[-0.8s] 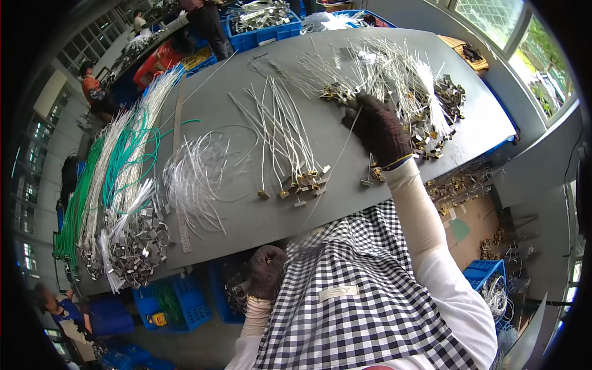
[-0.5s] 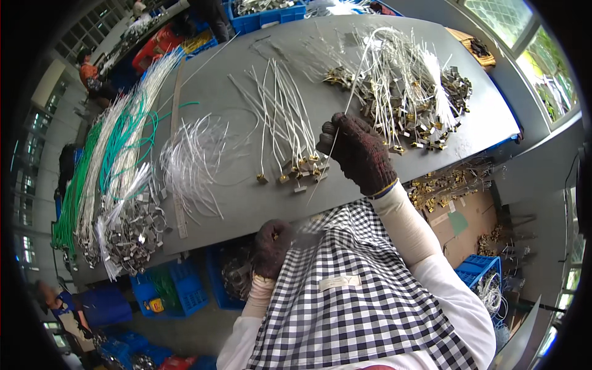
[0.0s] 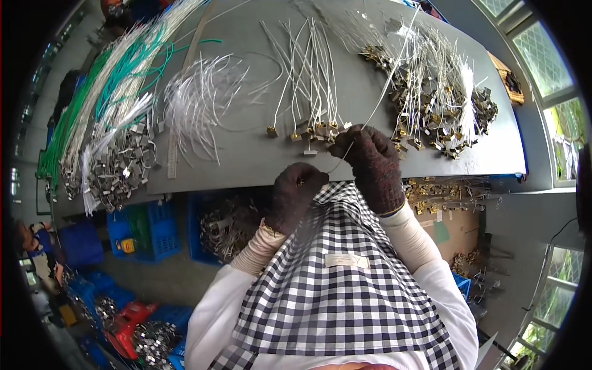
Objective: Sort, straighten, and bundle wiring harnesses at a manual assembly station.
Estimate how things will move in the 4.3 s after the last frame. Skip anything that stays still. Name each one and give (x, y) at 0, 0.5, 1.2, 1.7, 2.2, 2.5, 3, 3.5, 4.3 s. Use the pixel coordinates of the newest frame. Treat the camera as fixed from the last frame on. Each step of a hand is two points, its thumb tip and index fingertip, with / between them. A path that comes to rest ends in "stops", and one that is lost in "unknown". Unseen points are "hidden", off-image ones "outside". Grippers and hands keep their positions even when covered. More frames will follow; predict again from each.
thin white wire: (381, 97) (402, 92) (409, 101) (377, 86) hidden hidden hidden hidden hidden
left hand: (321, 177)/(316, 174) (321, 174)/(318, 174) (330, 157)/(334, 157) (334, 175)/(326, 144) (277, 138)/(265, 126) (290, 129)/(270, 93) (339, 64)/(329, 21) unknown
right hand: (358, 134)/(345, 133) (360, 131)/(352, 133) (338, 169)/(335, 151) (331, 161)/(328, 146) (328, 134)/(325, 128) (327, 173)/(322, 164) (385, 144)/(381, 131) (484, 90)/(483, 70) (399, 167)/(404, 135)

